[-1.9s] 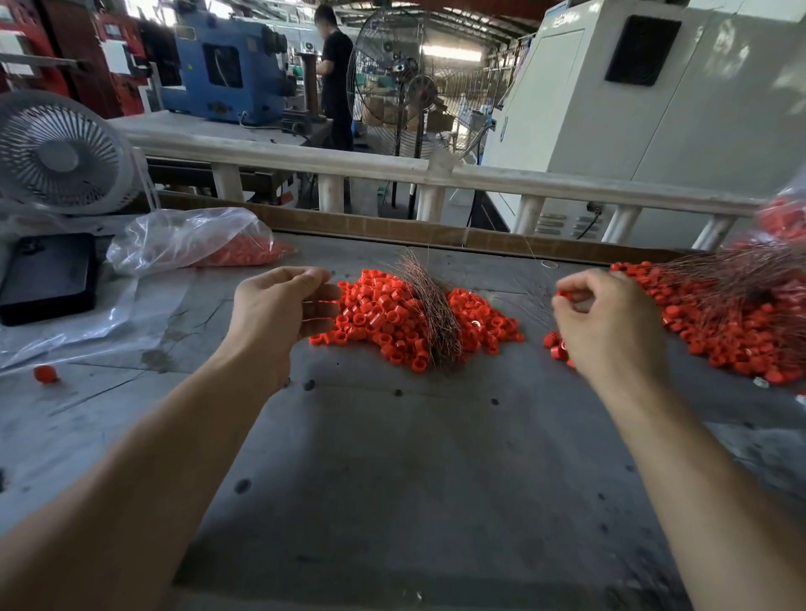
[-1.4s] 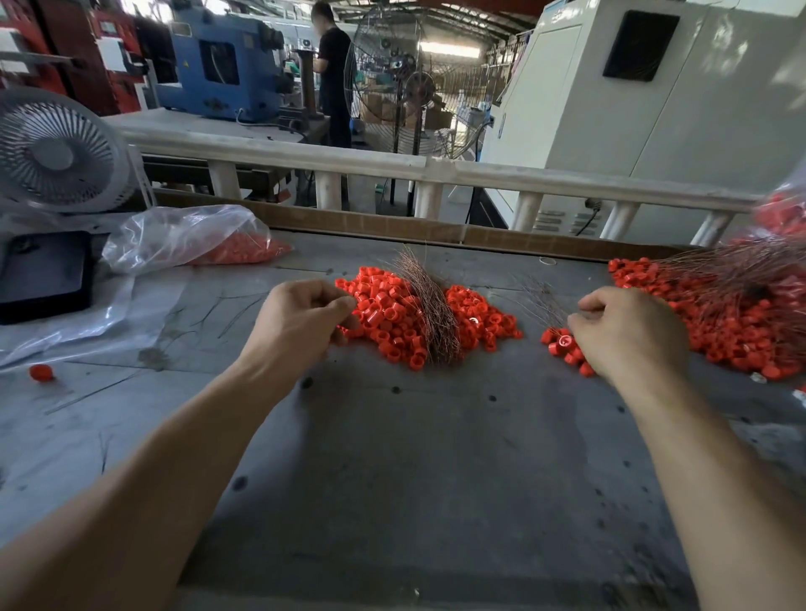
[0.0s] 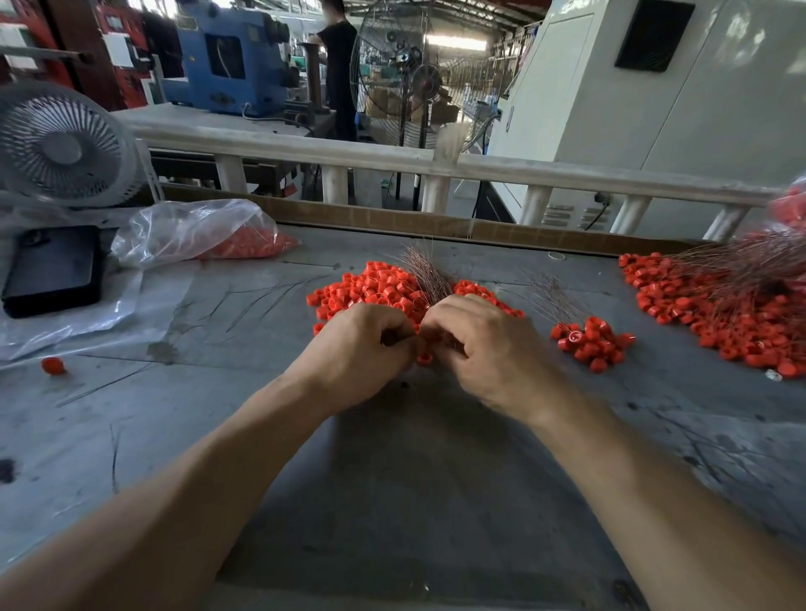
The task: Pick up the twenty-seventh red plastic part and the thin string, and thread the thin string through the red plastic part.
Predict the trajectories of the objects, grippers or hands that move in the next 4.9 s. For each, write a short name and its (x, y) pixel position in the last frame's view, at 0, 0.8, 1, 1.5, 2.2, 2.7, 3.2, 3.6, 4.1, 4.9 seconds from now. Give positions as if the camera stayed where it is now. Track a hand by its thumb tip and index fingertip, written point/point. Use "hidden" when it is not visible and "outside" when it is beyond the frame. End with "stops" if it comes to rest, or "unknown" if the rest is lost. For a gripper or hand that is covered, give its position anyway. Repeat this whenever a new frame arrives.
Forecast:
red plastic cap: hidden hidden hidden hidden hidden hidden hidden (406, 306) (418, 294) (426, 295)
thin copper wire: hidden hidden hidden (413, 316) (421, 327) hidden hidden hidden (436, 298) (437, 298)
left hand: (419, 343)/(412, 357) (306, 242)/(308, 259) (321, 259)/(317, 275) (403, 303)/(403, 321) (411, 327)/(411, 332) (394, 344)/(404, 326) (392, 343)/(383, 335) (394, 332)/(403, 311) (414, 312)/(420, 287) (417, 311)/(440, 286)
right hand: (431, 344)/(422, 335) (446, 335)/(444, 340) (471, 311)/(447, 302) (422, 321)/(420, 321) (424, 329)/(430, 341) (444, 320)/(447, 335) (446, 321)/(446, 335) (449, 310)/(449, 321) (447, 296)/(444, 307) (443, 300)/(440, 309)

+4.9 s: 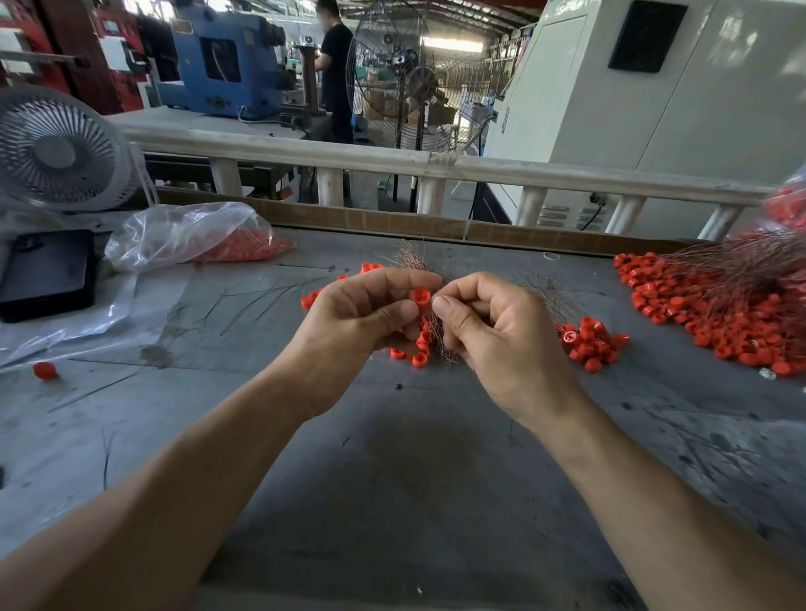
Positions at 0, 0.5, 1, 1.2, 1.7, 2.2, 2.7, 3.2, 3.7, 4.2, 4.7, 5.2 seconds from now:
left hand: (411, 312)/(434, 287) (416, 313)/(433, 283) (410, 304)/(426, 285) (409, 304)/(425, 287) (409, 305)/(425, 290) (405, 296)/(422, 288) (402, 299)/(415, 298) (404, 302)/(414, 300) (411, 305)/(419, 301) (417, 308)/(425, 304) (421, 309)/(429, 307) (424, 310)/(427, 300)
right hand: (437, 301)/(434, 310) (432, 307)/(433, 317) (437, 302)/(438, 312) (435, 302)/(436, 312) (439, 303)/(437, 313) (447, 308)/(432, 303) (510, 296)/(505, 302) (481, 331)/(505, 346) (478, 309)/(485, 303) (441, 316)/(441, 304) (440, 304)/(439, 296) (437, 307)/(436, 299)

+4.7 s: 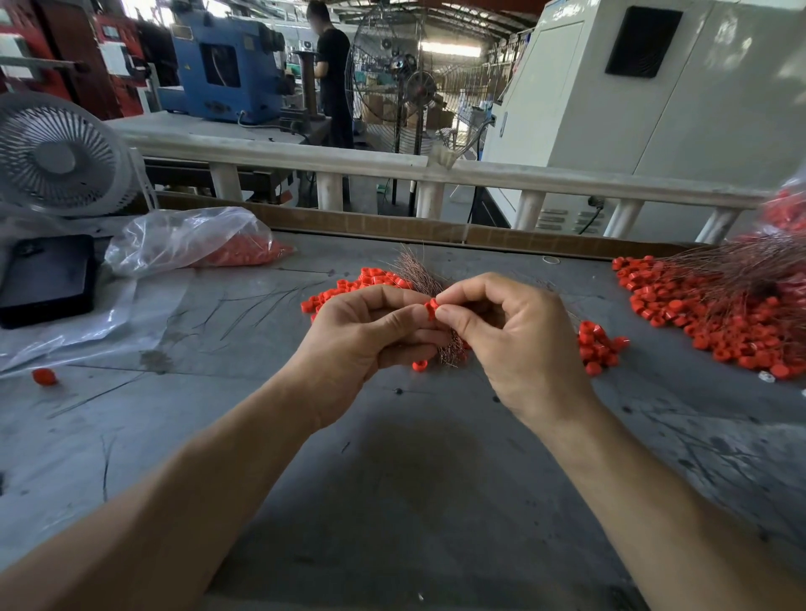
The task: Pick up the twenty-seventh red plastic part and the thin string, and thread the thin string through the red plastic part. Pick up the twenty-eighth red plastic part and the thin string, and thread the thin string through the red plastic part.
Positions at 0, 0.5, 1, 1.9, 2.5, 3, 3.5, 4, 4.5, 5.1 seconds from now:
red plastic cap: (431, 309) (431, 305) (431, 307) (434, 309) (426, 309) (497, 295) (547, 334) hidden hidden hidden
left hand: (420, 314)/(429, 312) (423, 315)/(427, 306) (423, 315)/(427, 308) (420, 313)/(434, 317) (416, 315)/(426, 310) (398, 322)/(410, 321) (377, 323)/(388, 325) (376, 327)/(383, 328) (401, 338)/(407, 338) (424, 335)/(429, 318)
right hand: (439, 309)/(438, 301) (436, 312)/(435, 304) (439, 316)/(436, 307) (435, 313)/(440, 311) (428, 320)/(427, 306) (496, 296)/(491, 282) (552, 338)/(543, 329) (541, 329)/(539, 321) (458, 321)/(459, 312) (433, 319)/(435, 324)

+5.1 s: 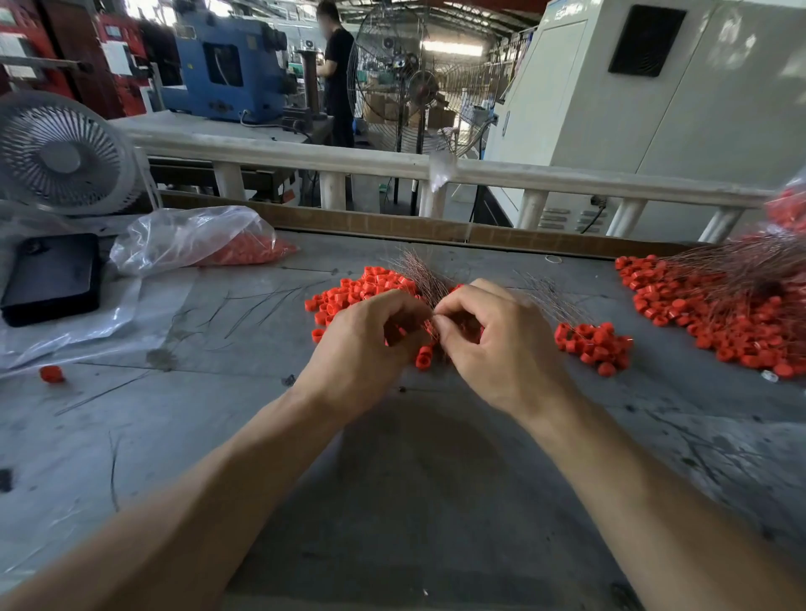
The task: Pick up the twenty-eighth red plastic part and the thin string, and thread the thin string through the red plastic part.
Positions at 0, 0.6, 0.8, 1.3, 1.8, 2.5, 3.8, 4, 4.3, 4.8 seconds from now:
thin copper wire: (429, 317) (431, 314) (455, 288) (439, 306) (424, 323) hidden (437, 304) stops
left hand: (427, 334)/(432, 317) (408, 322)/(419, 318) (396, 309)/(405, 303) (396, 322)/(403, 321) (420, 339)/(427, 341) (412, 354)/(399, 343) (420, 318)/(431, 292) (420, 317)/(434, 292) stops
right hand: (436, 318)/(438, 323) (459, 299)/(454, 311) (530, 271)/(519, 284) (558, 270)/(548, 275) (430, 322)/(424, 314) (460, 322)/(457, 334) (444, 308)/(440, 315) stops

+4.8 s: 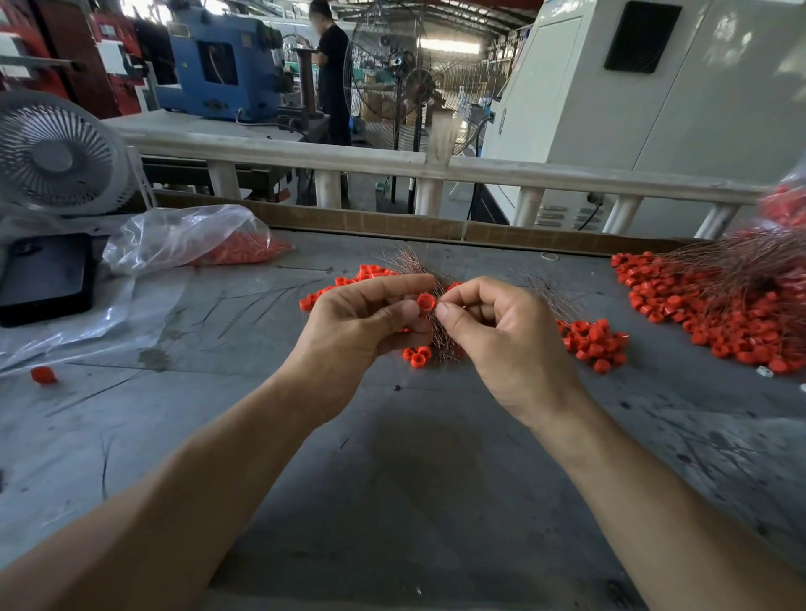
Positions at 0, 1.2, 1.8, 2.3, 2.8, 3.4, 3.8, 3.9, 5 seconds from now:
small red plastic insert: hidden hidden (491, 330) (461, 296) (443, 309) (436, 299) hidden hidden hidden
left hand: (414, 310)/(431, 286) (408, 305)/(421, 297) (409, 307)/(421, 297) (411, 307)/(422, 299) (413, 309)/(425, 301) (412, 308)/(424, 298) (418, 312)/(428, 303) (419, 313)/(429, 301) (417, 313)/(430, 313)
right hand: (440, 305)/(436, 316) (511, 324)/(513, 332) (488, 331)/(493, 328) (466, 292)/(458, 290) (446, 305)/(446, 302) (443, 303)/(438, 296) (435, 312)/(432, 304) (435, 313)/(432, 304) (429, 317)/(428, 307)

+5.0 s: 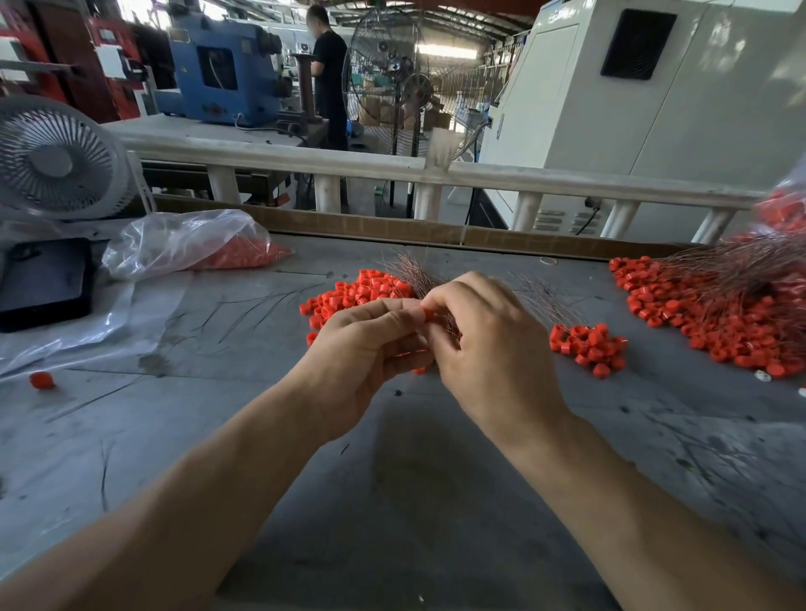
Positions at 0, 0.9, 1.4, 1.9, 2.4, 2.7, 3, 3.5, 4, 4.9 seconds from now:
red plastic cap: (431, 316) (429, 304) (431, 315) (441, 322) (454, 321) (461, 318) (457, 298) (458, 297) (587, 303) hidden
left hand: (419, 318)/(431, 318) (418, 312)/(429, 308) (409, 302)/(419, 308) (362, 275)/(388, 302) (344, 273)/(367, 297) (335, 274)/(359, 294) (336, 272)/(356, 293) (333, 268)/(354, 289) (324, 269)/(345, 291) (407, 330)/(405, 337)
right hand: (430, 322)/(430, 312) (433, 309)/(431, 300) (426, 320)/(425, 303) (442, 331)/(427, 319) (456, 328)/(445, 319) (461, 326)/(450, 315) (470, 325)/(460, 311) (482, 316)/(473, 304) (572, 308)/(571, 303) (447, 341)/(450, 327)

